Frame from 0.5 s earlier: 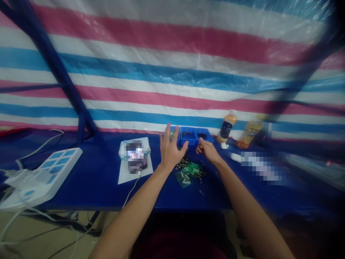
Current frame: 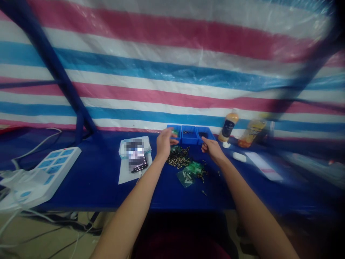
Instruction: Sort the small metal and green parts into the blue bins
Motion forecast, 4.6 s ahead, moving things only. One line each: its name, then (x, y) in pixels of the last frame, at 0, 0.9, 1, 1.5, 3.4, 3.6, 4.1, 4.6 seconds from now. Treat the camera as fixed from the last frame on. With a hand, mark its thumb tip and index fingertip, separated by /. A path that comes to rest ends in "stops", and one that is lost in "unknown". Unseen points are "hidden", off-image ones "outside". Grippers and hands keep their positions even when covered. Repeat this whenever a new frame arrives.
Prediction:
small dark metal part: hidden (202, 156) (202, 155) (197, 145) hidden hidden hidden hidden
small dark metal part: hidden hidden hidden hidden hidden hidden (203, 162) (193, 149)
left hand: (169, 131)/(174, 129) (186, 150)/(188, 149) (186, 150)/(188, 149) (189, 150)/(189, 150) (182, 144)/(181, 145) (167, 137)/(165, 138) (168, 137)/(167, 136) (190, 152)/(191, 148)
right hand: (203, 136)/(207, 146) (202, 159)/(201, 158) (202, 158)/(202, 157) (197, 147)/(197, 145) (199, 140)/(201, 136) (198, 153)/(198, 152) (206, 164)/(203, 162) (195, 149)/(193, 152)

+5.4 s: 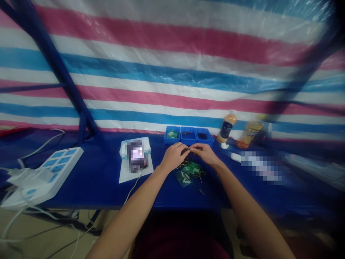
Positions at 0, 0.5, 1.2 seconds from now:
left hand: (190, 151)/(189, 151) (186, 148)/(184, 149) (175, 144)/(175, 145)
right hand: (191, 150)/(190, 150) (197, 141)/(195, 138) (186, 151)/(184, 151)

